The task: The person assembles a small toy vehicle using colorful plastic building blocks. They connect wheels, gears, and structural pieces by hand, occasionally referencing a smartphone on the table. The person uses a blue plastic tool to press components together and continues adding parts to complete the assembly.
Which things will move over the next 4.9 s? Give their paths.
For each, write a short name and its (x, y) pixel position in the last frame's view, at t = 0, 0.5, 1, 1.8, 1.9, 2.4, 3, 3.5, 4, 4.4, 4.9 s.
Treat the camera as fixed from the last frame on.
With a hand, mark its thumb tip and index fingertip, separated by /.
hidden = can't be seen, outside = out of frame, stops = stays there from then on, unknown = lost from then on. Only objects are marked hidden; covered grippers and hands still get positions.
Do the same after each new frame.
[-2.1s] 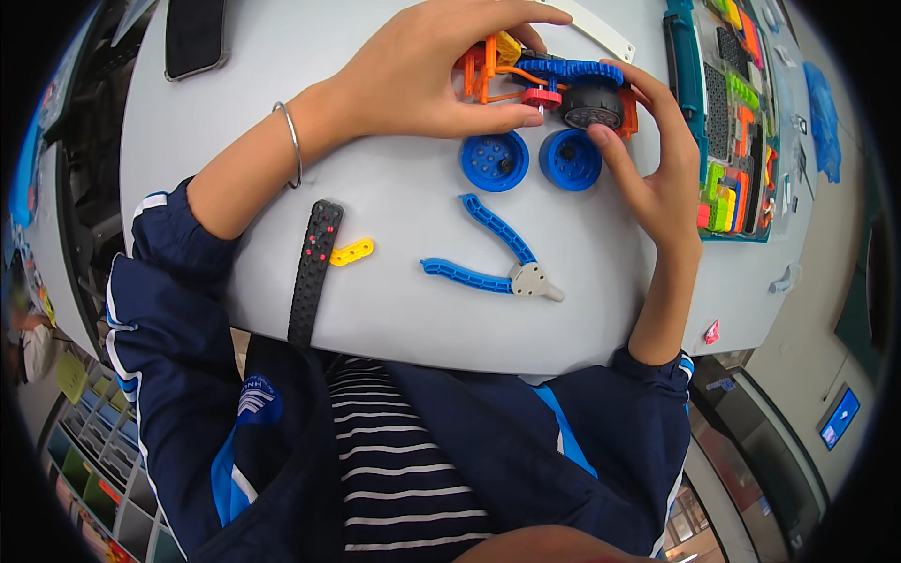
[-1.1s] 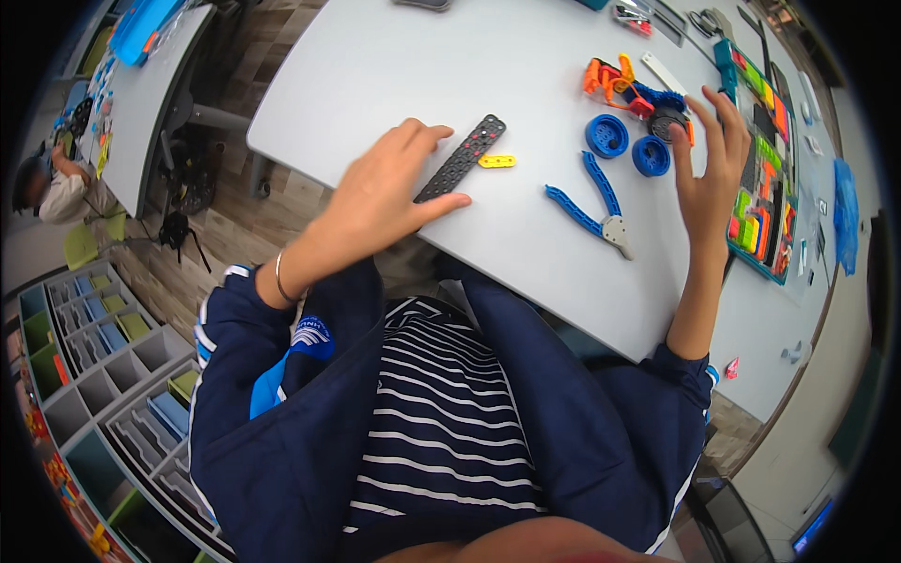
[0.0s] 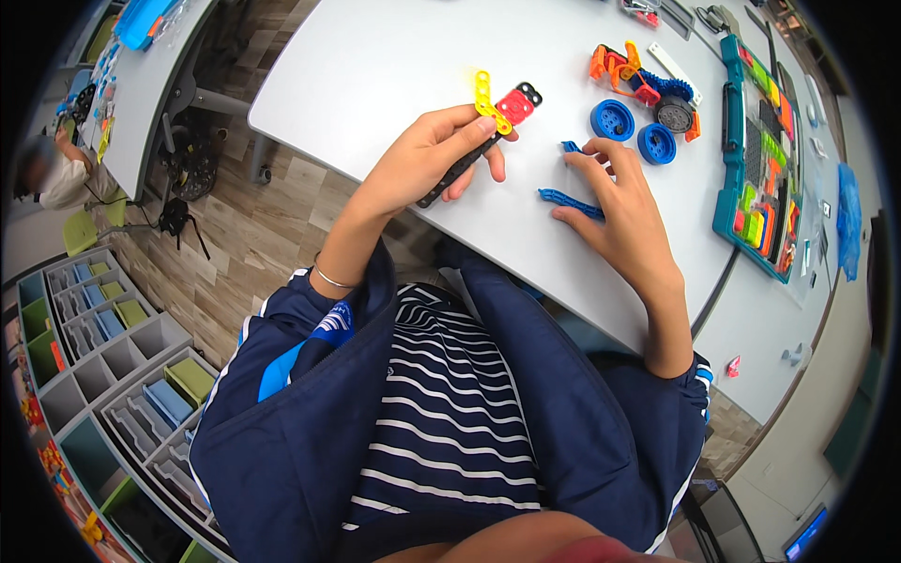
black perforated beam with yellow angled piece: (476, 149) (522, 127) (606, 122) (618, 129) (617, 129) (513, 81) (494, 168) (516, 177) (518, 172) (521, 185) (506, 191)
blue-handled plastic pliers: (587, 194) (587, 194) (587, 194) (587, 194) (587, 194) (587, 194) (590, 208) (590, 212) (593, 207) (608, 220) (609, 213)
small red square connector: (514, 106) (517, 64) (540, 75) (571, 91) (572, 92) (452, 40) (534, 128) (550, 142) (551, 144) (566, 156) (562, 155)
left hand: (489, 116)/(515, 136) (514, 100)/(532, 89) (564, 95)/(580, 104) (560, 95)/(579, 87) (559, 94)/(579, 84) (425, 43)/(474, 24) (510, 70)/(581, 123) (558, 117)/(579, 151) (565, 122)/(579, 159) (577, 135)/(595, 166) (563, 129)/(590, 176)
right hand: (566, 213)/(576, 164) (547, 214)/(562, 161) (649, 158)/(643, 142) (650, 153)/(648, 132) (643, 156)/(644, 131) (572, 210)/(596, 153) (590, 194)/(580, 176) (589, 197)/(580, 187) stops

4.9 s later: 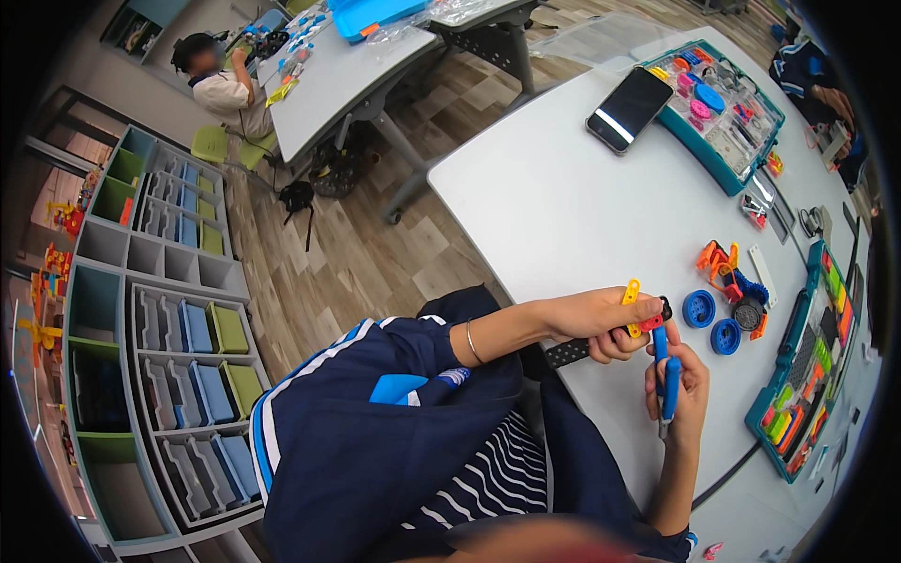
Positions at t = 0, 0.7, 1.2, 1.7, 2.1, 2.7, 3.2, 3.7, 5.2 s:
black perforated beam with yellow angled piece: (602, 335) (604, 339) (603, 308) (606, 320) (602, 328) (602, 342) (605, 350) stops
blue-handled plastic pliers: (667, 380) (662, 372) (670, 359) (675, 364) (675, 364) (687, 360) (703, 347) (693, 357) (748, 452)
small red square connector: (652, 322) (634, 344) (626, 458) (639, 475) hidden hidden hidden hidden (706, 419)
left hand: (661, 303)/(666, 346) (655, 290)/(659, 341) (636, 259)/(659, 287) (645, 272)/(667, 306) (643, 265)/(668, 325) (656, 289)/(633, 349) (663, 304)/(657, 363) (662, 298)/(629, 353) (660, 318)/(662, 351)
right hand: (663, 359)/(652, 351) (659, 356)/(645, 348) (693, 349)/(708, 333) (628, 474)/(644, 464) (673, 380)/(704, 362) (653, 369)/(726, 350) (705, 355)/(733, 344) (701, 367)/(731, 354) (734, 434)/(762, 440)

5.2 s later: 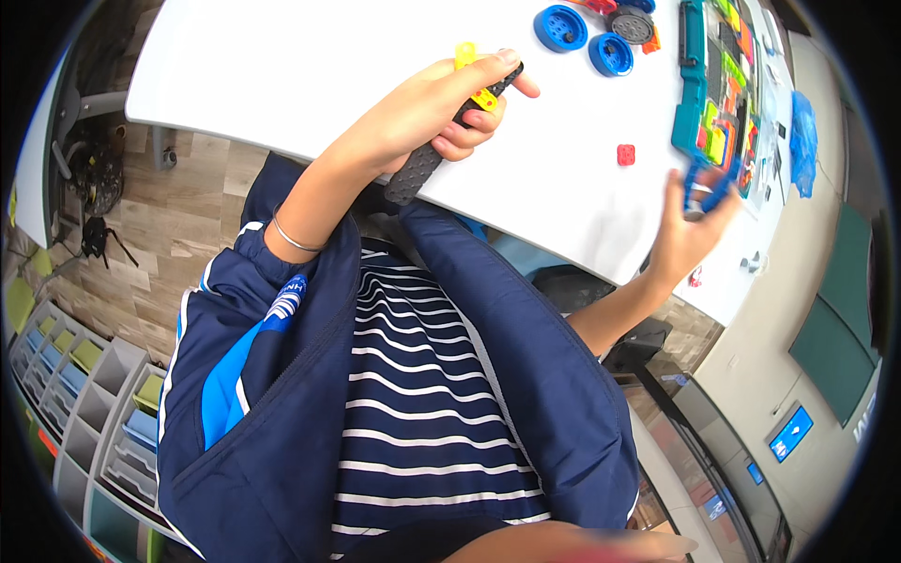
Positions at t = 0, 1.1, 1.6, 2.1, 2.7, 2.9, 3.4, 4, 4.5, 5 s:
black perforated beam with yellow angled piece: (453, 134) (449, 140) (449, 139) (440, 149) (452, 153) (454, 160) (450, 145) (451, 145) (450, 131) (451, 125)
blue-handled plastic pliers: (707, 190) (601, 125) (608, 86) stops
small red square connector: (626, 155) (531, 94) (529, 94) (517, 99) (524, 112) (520, 119) (505, 106) (504, 102) (529, 97) (531, 100)
left hand: (513, 58)/(534, 98) (525, 99)/(537, 114) (518, 113)/(542, 107) (511, 47)/(508, 139) (530, 113)/(551, 141) (529, 126)/(534, 151) (527, 107)/(530, 130) (517, 72)/(518, 121) (528, 85)/(538, 95) (531, 92)/(539, 84)
right hand: (672, 167)/(710, 169) (552, 110)/(581, 78) (569, 117)/(611, 81) (502, 121)/(529, 81) (528, 125)/(545, 79) (527, 124)/(517, 82) (528, 104)/(519, 64) (513, 124)/(537, 92) (529, 113)/(555, 86) (596, 103)/(631, 87)

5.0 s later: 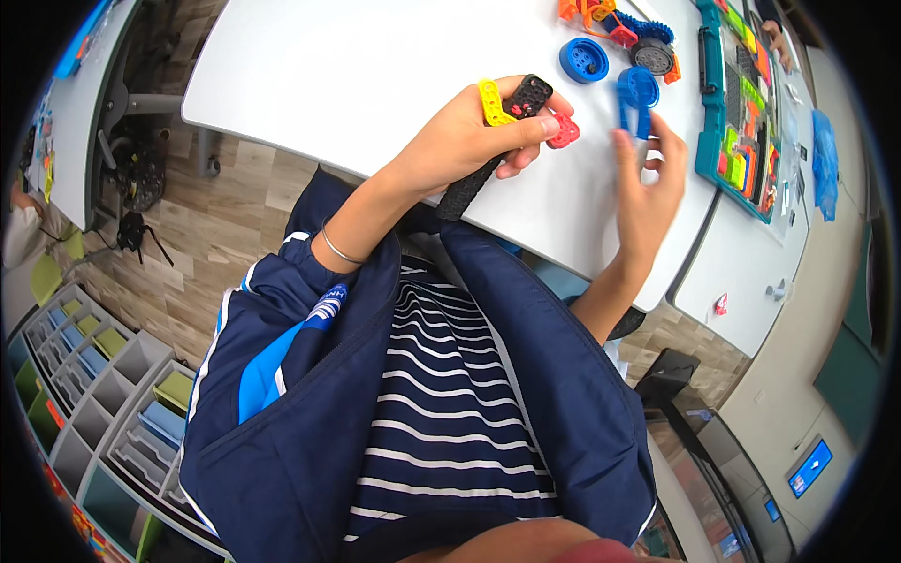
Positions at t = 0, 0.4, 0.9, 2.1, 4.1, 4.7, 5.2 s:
blue-handled plastic pliers: (635, 120) (640, 141) (643, 126) (631, 144) (616, 134) stops
small red square connector: (563, 131) (554, 129) (559, 135) (568, 146) (545, 122) stops
left hand: (561, 123)/(569, 115) (556, 133)/(557, 111) (565, 136)/(569, 119) (572, 141)/(571, 134) (550, 78)/(576, 153) (560, 95)/(587, 128) (554, 93)/(598, 103)
right hand: (622, 133)/(654, 117) (606, 150)/(664, 112) (656, 133)/(654, 111) (617, 165)/(681, 127) (556, 122)/(550, 128) (563, 115)/(551, 106) (552, 124)/(541, 98)

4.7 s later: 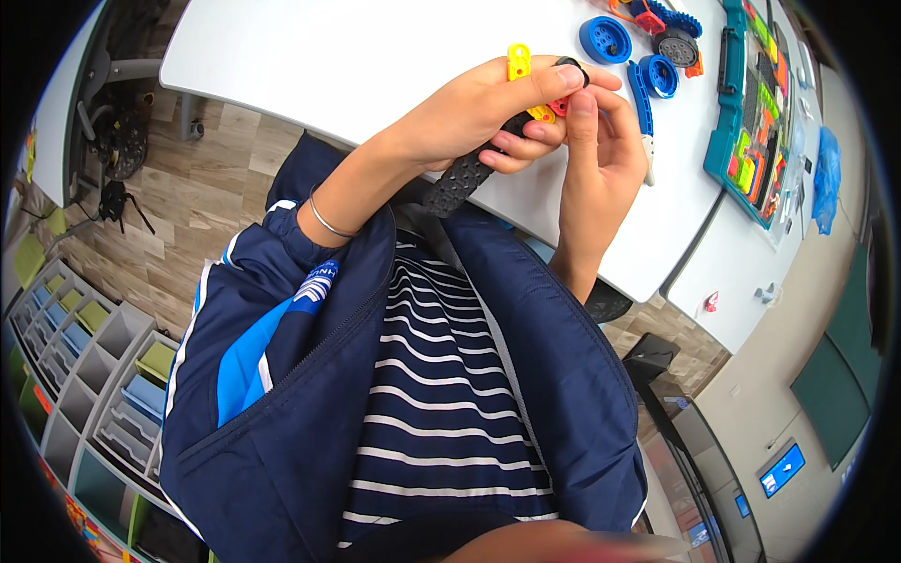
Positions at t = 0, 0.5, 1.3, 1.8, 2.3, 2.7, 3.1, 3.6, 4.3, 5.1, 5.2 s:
black perforated beam with yellow angled piece: (504, 138) (512, 130) (524, 118) (611, 83) (640, 45) (644, 43) (646, 46) (707, 56) (694, 51) stops
small red square connector: (560, 104) (566, 99) (557, 60) hidden hidden hidden hidden hidden hidden hidden hidden
left hand: (585, 74)/(607, 112) (581, 72)/(622, 88) (534, 16)/(591, 48) (582, 91)/(600, 62) outside outside outside outside outside (613, 21)/(601, 7) (611, 29)/(597, 12)
right hand: (582, 95)/(567, 83) (570, 104)/(558, 74) (522, 131)/(593, 59) (628, 111)/(627, 76) (656, 57)/(654, 39) (662, 56)/(668, 56) (671, 60)/(678, 62) (723, 78)/(711, 72) (710, 72)/(695, 72) (709, 72)/(689, 70) (708, 71)/(688, 69)

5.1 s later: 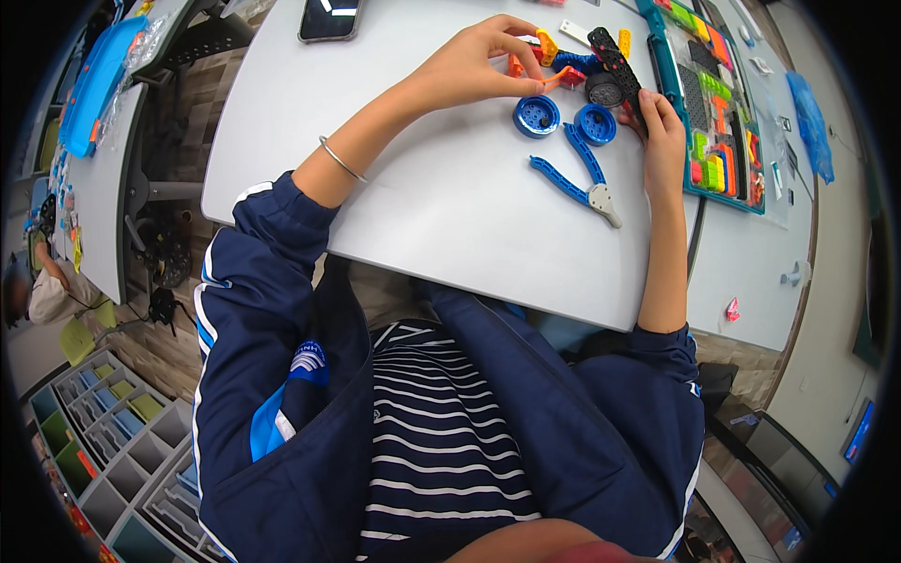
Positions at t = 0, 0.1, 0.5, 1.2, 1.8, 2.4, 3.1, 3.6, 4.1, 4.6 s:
left hand: (541, 91)/(529, 80) (541, 99)/(528, 87) (496, 69)/(486, 50) (330, 20)/outside outside outside outside outside outside outside

